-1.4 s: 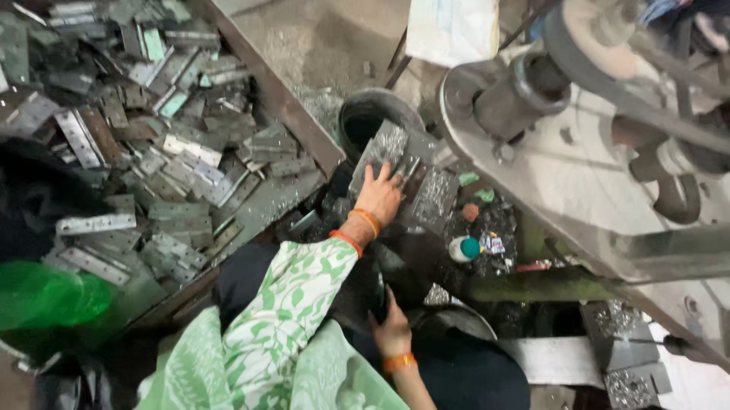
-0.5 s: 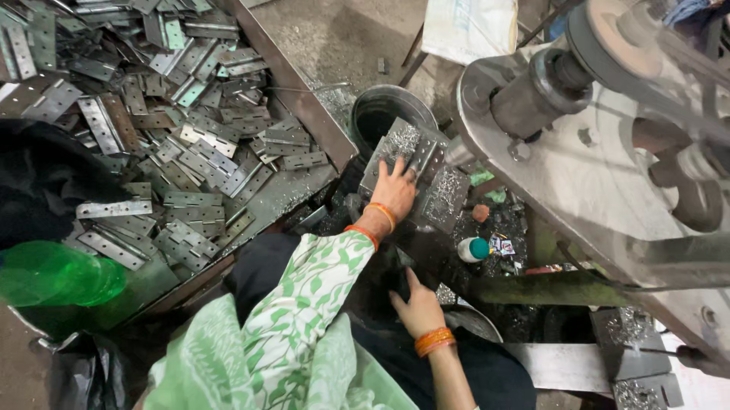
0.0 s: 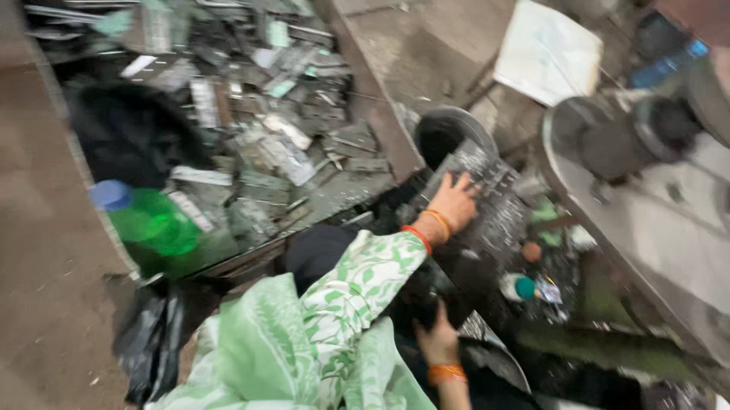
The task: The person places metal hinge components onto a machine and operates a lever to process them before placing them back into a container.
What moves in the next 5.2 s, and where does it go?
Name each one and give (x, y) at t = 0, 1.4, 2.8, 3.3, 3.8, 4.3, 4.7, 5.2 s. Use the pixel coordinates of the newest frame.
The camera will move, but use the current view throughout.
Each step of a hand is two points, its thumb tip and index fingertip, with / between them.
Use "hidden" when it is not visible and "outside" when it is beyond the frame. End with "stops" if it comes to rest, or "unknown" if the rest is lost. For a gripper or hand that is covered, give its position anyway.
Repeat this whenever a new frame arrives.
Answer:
dark machine lever: (427, 298) (439, 281) (437, 289) (436, 292) (431, 297) (421, 305) (440, 285) (442, 287)
steel hinge: hidden (397, 185) (467, 198) (474, 191) (483, 188) (486, 184) (469, 214) (468, 237)
left hand: (474, 213)/(472, 202) (402, 186)/(405, 153) (464, 220)/(463, 213) (466, 212)/(465, 206) (467, 213)/(469, 202) (470, 213)/(474, 200) (447, 244)/(444, 233) (459, 246)/(468, 234)
right hand: (416, 321)/(441, 296) (429, 305)/(450, 283) (427, 314)/(450, 292) (428, 319)/(448, 298) (419, 321)/(446, 295) (408, 327)/(433, 303) (431, 308)/(452, 286) (438, 299)/(454, 288)

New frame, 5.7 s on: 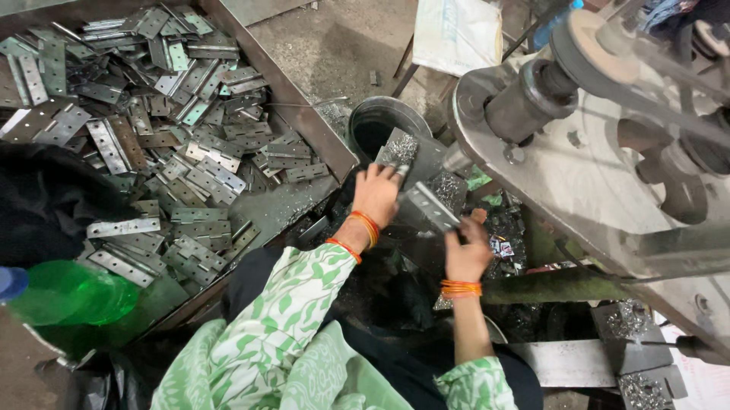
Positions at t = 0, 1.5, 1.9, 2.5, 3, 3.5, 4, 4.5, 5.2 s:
dark machine lever: (400, 269) (390, 295) (402, 278) (404, 277) (400, 280) (388, 293) (397, 279) (394, 275) (387, 263)
steel hinge: (433, 208) (415, 187) (416, 183) (418, 179) (418, 178) (423, 172) (425, 165) stops
left hand: (396, 198)/(404, 180) (408, 212)/(405, 200) (407, 208)/(407, 196) (410, 203)/(409, 194) (409, 197)/(410, 186) (408, 196)/(408, 185) (414, 195)/(412, 184) (397, 185)/(395, 174) (214, 173)/(208, 160)
right hand: (452, 232)/(463, 219) (381, 320)/(402, 288) (399, 302)/(415, 277) (400, 300)/(416, 277) (395, 303)/(414, 276) (380, 312)/(399, 285) (394, 303)/(409, 278) (394, 301)/(412, 273) (397, 290)/(412, 265)

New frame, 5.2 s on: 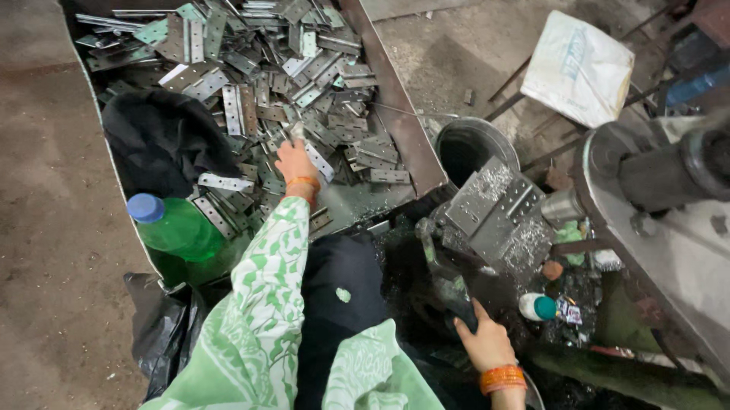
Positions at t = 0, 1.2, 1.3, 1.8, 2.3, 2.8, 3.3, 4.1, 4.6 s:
dark machine lever: (451, 289) (463, 306) (460, 305) (450, 312) (446, 316) (441, 321) (439, 322) (459, 306) (467, 305)
steel hinge: (299, 137) (495, 226) (495, 223) (500, 221) (508, 208) (514, 210) (514, 198) (494, 251) (501, 243)
left hand: (304, 158)/(302, 145) (473, 247)/(476, 235) (476, 245)/(475, 236) (479, 244)/(479, 236) (486, 230)/(487, 223) (491, 228)/(493, 220) (494, 223)/(493, 214) (468, 267)/(475, 250) (487, 253)/(489, 243)
right hand: (456, 321)/(476, 299) (453, 321)/(473, 301) (451, 323)/(471, 302) (438, 333)/(466, 308) (432, 337)/(460, 314) (429, 336)/(452, 316) (426, 340)/(451, 319) (451, 326)/(474, 303) (501, 295)/(525, 277)

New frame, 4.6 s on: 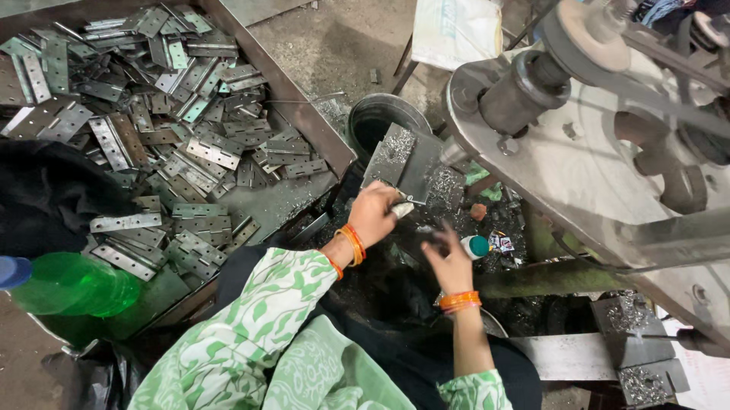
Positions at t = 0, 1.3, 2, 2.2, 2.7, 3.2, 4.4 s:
dark machine lever: (399, 264) (386, 288) (389, 282) (393, 276) (395, 269) (390, 278) (384, 250)
steel hinge: (401, 196) (407, 183) (409, 172) (412, 168) (415, 159) (413, 155) (421, 148)
steel hinge: (214, 150) (214, 150) (214, 150) (214, 150) (214, 150) (214, 150) (195, 135)
left hand: (399, 211)/(399, 202) (400, 210)/(398, 202) (399, 198)/(398, 192) (402, 190)/(402, 183) (403, 192)/(404, 182) (407, 189)/(403, 180) (224, 153)/(213, 133)
right hand: (424, 245)/(441, 224) (378, 318)/(397, 290) (383, 303)/(400, 274) (388, 300)/(403, 272) (388, 296)/(405, 268) (387, 298)/(402, 272) (398, 276)/(411, 252)

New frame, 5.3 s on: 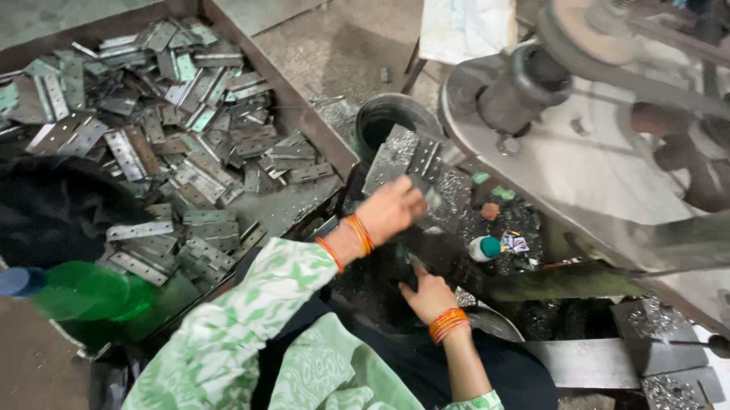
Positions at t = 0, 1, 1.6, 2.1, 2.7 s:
dark machine lever: (406, 264) (393, 292) stops
steel hinge: (427, 202) (411, 185) (419, 175) (418, 164) (421, 160)
left hand: (407, 215)/(421, 206) (405, 208)/(406, 198) (412, 202)/(412, 196) (412, 191)/(412, 182) (414, 191)/(415, 177)
right hand: (400, 285)/(414, 261) (388, 314)/(406, 287) (388, 317)/(407, 291) stops

